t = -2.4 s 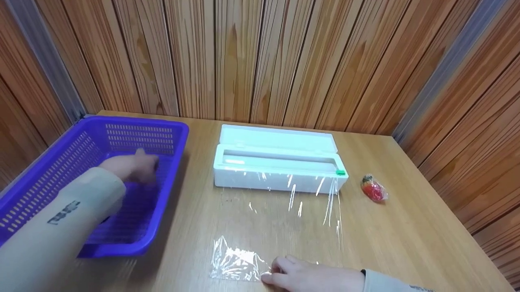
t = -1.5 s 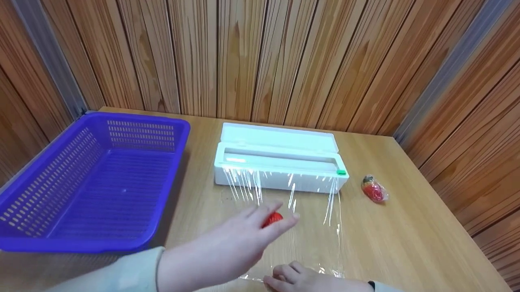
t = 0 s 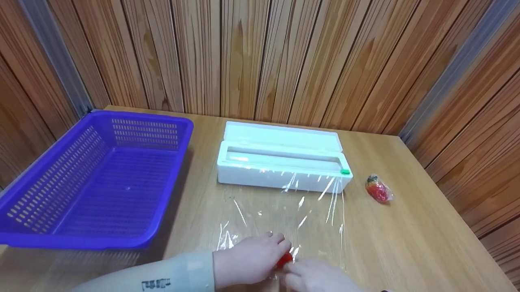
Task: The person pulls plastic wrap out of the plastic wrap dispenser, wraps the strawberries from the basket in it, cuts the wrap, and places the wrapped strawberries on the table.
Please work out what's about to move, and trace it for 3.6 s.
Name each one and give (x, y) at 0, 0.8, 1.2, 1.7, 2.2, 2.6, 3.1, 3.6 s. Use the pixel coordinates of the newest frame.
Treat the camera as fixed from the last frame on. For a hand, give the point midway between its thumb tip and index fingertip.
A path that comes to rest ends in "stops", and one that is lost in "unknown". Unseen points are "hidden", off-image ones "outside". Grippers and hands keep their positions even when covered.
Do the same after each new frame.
red and yellow strawberry: (284, 259) (280, 257) (280, 257) (282, 253) (282, 243) (278, 239) (280, 237) (284, 240)
clear plastic wrap sheet: (284, 222) (283, 220) (283, 217) (283, 213) (283, 212) stops
left hand: (285, 259) (281, 257) (285, 254) (285, 248) (283, 243) (270, 234) (280, 228) (287, 236)
right hand: outside (291, 266) (291, 256) (294, 251) (284, 246) (286, 243) (286, 241) (297, 245)

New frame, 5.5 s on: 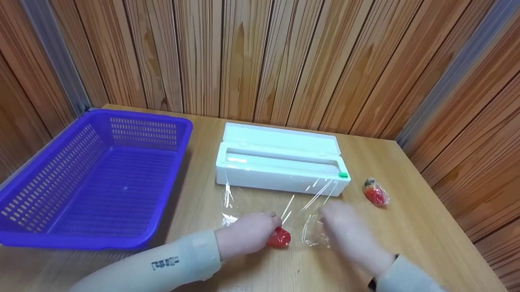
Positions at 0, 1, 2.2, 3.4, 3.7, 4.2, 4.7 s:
red and yellow strawberry: (279, 238) (268, 229) (277, 209) (282, 208) (282, 207) (280, 206) hidden
clear plastic wrap sheet: (286, 211) (278, 205) (278, 196) (291, 204) (291, 204) (293, 203) (320, 211)
left hand: (280, 233) (274, 225) (277, 205) (282, 204) (281, 204) (280, 199) (300, 194)
right hand: (318, 223) (275, 231) (281, 205) (349, 172) (339, 174) (336, 176) (336, 177)

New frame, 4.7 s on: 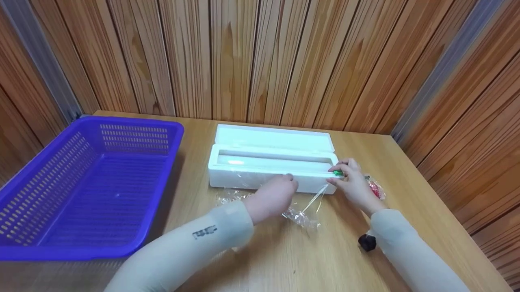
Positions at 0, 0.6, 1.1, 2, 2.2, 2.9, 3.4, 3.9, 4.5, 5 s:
green slide cutter: (338, 174) hidden hidden hidden hidden hidden hidden hidden hidden (212, 163)
left hand: (294, 194) (342, 182) (345, 184) (342, 184) (340, 184) (303, 183) (283, 179) (257, 176) (249, 175) (227, 173)

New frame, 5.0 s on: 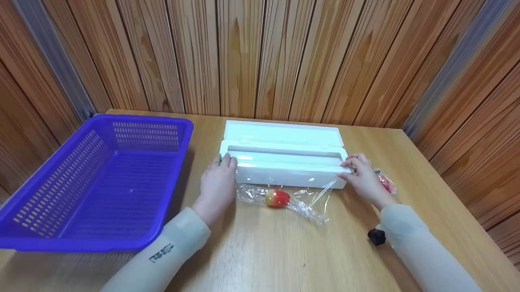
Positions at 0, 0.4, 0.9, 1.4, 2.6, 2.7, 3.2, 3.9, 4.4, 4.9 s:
red and yellow strawberry: (277, 199) (277, 199) (282, 199) (283, 199) (279, 200) (279, 200) (281, 208) (280, 216) (279, 213) (280, 210)
clear plastic wrap sheet: (285, 198) (285, 198) (292, 200) (292, 197) (280, 193) (280, 193) (281, 200) (282, 212) (279, 209) (279, 205)
left hand: (236, 169) (257, 169) (281, 197) (282, 195) (288, 188) (287, 188) (283, 211) (278, 213) stops
right hand: (342, 171) (343, 170) (342, 170) (348, 160) (283, 197) (284, 198) (283, 211) (288, 213) (288, 208) (284, 212)

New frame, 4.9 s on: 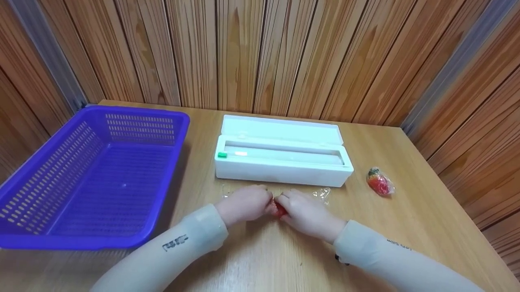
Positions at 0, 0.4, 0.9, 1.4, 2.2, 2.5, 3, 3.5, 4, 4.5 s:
red and yellow strawberry: (278, 208) (276, 201) (289, 171) (284, 170) (280, 173) (279, 173) (273, 163) (290, 174) stops
clear plastic wrap sheet: (277, 204) (276, 199) (281, 169) (278, 168) (276, 170) (277, 171) (277, 162) (285, 172) stops
left hand: (276, 209) (268, 200) (272, 170) (283, 173) (286, 169) (290, 170) (275, 161) (288, 170) (286, 170) (285, 166)
right hand: (281, 210) (283, 201) (294, 174) (291, 174) (290, 174) (291, 175) (300, 173) (297, 172) (301, 168) (303, 178)

